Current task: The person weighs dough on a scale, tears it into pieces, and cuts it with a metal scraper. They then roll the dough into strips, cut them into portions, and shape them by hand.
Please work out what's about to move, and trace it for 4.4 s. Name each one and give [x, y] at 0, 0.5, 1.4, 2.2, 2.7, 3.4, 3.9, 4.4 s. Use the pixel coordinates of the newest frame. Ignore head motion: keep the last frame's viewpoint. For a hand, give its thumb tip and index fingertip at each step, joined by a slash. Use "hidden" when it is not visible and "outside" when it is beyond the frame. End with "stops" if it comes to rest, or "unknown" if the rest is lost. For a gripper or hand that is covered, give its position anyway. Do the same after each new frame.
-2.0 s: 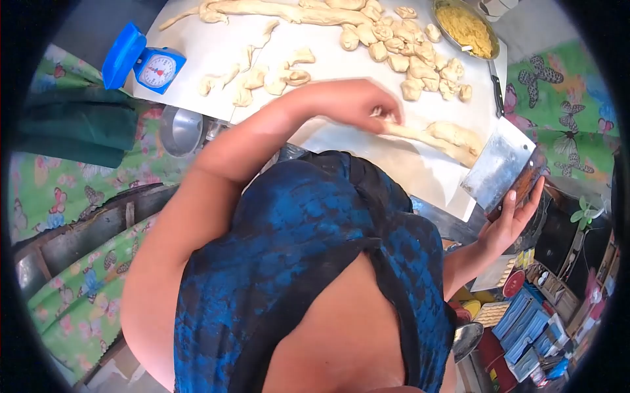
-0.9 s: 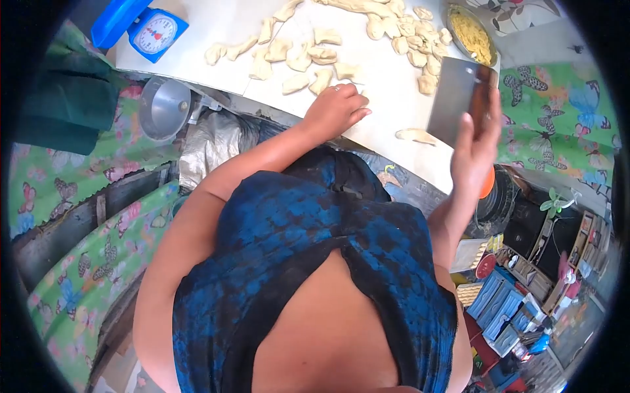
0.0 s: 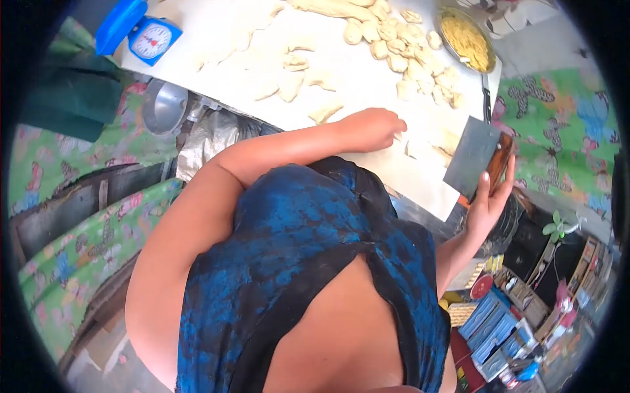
metal scraper with wooden handle: [478, 160] [477, 150] [488, 170] [438, 131] [374, 102] [349, 126] [384, 106] [346, 116]
short dough strip: [438, 147] [438, 147] [444, 146] [358, 118] [346, 119] [333, 123] [344, 119] [333, 120]
left hand: [386, 142]/[394, 134] [329, 92]/[328, 75] [417, 168]/[423, 149] [313, 128]/[316, 101] [330, 135]/[337, 119] [330, 134]/[332, 121] [330, 123]/[330, 105] [329, 129]/[330, 118]
right hand: [487, 174]/[510, 158] [488, 163]/[508, 147] [494, 184]/[517, 172] [450, 147]/[473, 118] [385, 119]/[406, 81] [359, 135]/[358, 95] [395, 118]/[413, 78] [357, 127]/[354, 88]

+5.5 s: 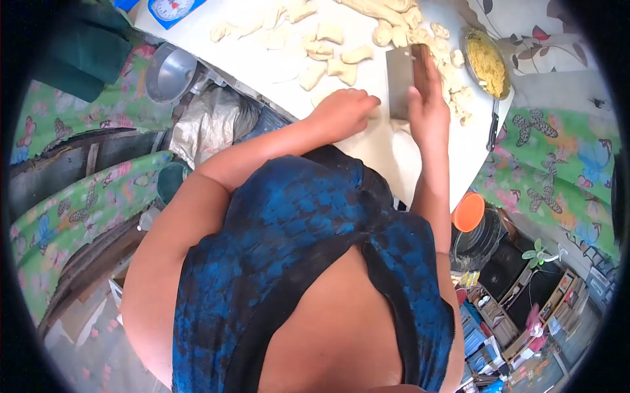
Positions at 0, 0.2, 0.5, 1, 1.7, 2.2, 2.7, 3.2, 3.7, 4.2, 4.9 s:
metal scraper with wooden handle: [405, 82] [464, 114] [474, 135] [468, 121] [402, 131] [416, 104] [444, 133] [413, 123] [453, 130] [405, 104] [474, 149]
short dough strip: [396, 123] [414, 128] [429, 134] [404, 136] [380, 135] [392, 128] [414, 132] [400, 141] [416, 125] [427, 127] [440, 130]
left hand: [366, 122]/[370, 110] [382, 106]/[378, 84] [409, 136]/[421, 118] [377, 145]/[382, 129] [362, 133]/[369, 124] [354, 129]/[365, 124] [400, 144]/[408, 132] [388, 145]/[396, 137] [379, 131]/[393, 109] [374, 137]/[384, 131] [430, 134]/[437, 122]
right hand: [414, 89]/[431, 58] [472, 123]/[498, 102] [482, 146]/[507, 132] [474, 144]/[506, 124] [405, 146]/[423, 107] [428, 114]/[448, 85] [451, 145]/[473, 122] [421, 138]/[435, 103] [462, 143]/[485, 123] [414, 120]/[428, 90] [481, 161]/[502, 149]

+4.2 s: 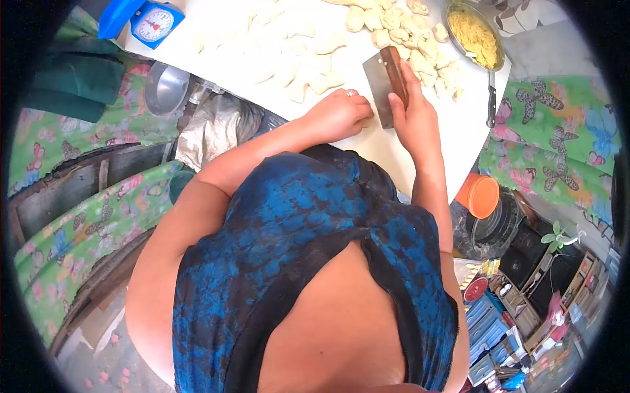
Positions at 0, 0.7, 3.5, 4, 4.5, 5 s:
metal scraper with wooden handle: [386, 85] [469, 123] [430, 150] stops
short dough strip: [412, 106] [430, 108] [400, 118] hidden hidden hidden
left hand: [358, 124]/[368, 117] [416, 113]/[423, 99] unknown
right hand: [394, 100]/[405, 67] [474, 135]/[498, 120] unknown

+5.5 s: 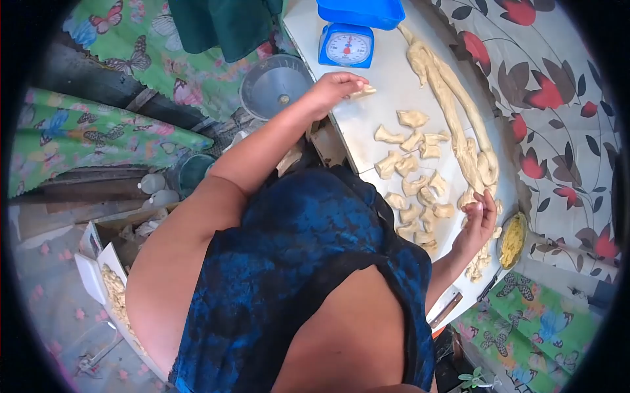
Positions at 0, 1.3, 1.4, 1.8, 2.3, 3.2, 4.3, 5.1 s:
small flared dough piece: [362, 91] [371, 12] outside [356, 1] [353, 2] [362, 1] [367, 6] [361, 7]
left hand: [362, 87]/[367, 85] [360, 19]/[370, 2] outside outside outside outside outside outside
right hand: [477, 202]/[484, 190] [443, 273]/[455, 271] [447, 271]/[457, 268] [454, 270]/[460, 267] stops

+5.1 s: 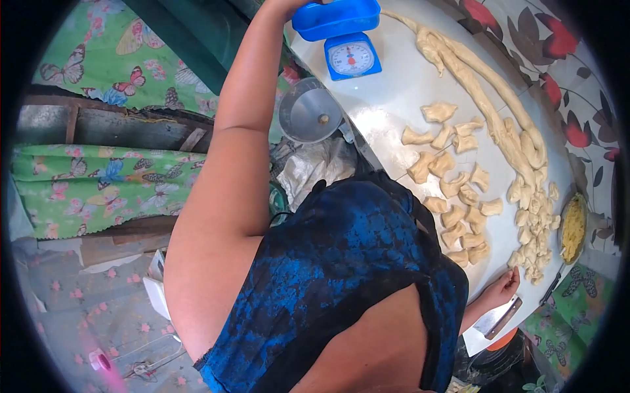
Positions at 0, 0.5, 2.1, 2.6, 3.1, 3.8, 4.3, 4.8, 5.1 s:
chunky dough piece: [439, 112] [439, 112] [439, 112] [439, 112] [447, 108] [402, 224] [376, 224] [356, 198] [341, 204]
left hand: outside [341, 8]/[353, 5] unknown

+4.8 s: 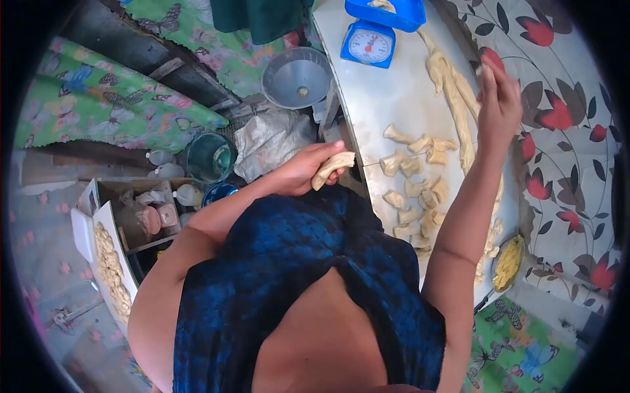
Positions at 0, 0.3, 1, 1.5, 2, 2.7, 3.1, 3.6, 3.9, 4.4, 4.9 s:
chunky dough piece: [332, 168] [314, 170] [311, 174] [312, 174] [312, 176] [303, 172] [301, 141] [319, 120] [309, 145] [303, 162] [295, 167]
left hand: [340, 143]/[347, 160] [321, 144]/[328, 160] [314, 146]/[325, 165] [315, 147]/[327, 165] [319, 154]/[325, 165] [309, 154]/[318, 158] [320, 99]/[330, 88] [334, 85]/[337, 90] [327, 115]/[331, 120] [321, 136]/[322, 139] [305, 135]/[309, 141]
right hand: [483, 70]/[486, 60] [439, 3]/outside outside outside outside [392, 14]/[388, 12] [369, 11]/[353, 0] [341, 96]/[325, 80] [337, 125]/[330, 114] [400, 17]/[399, 5] [407, 6]/outside

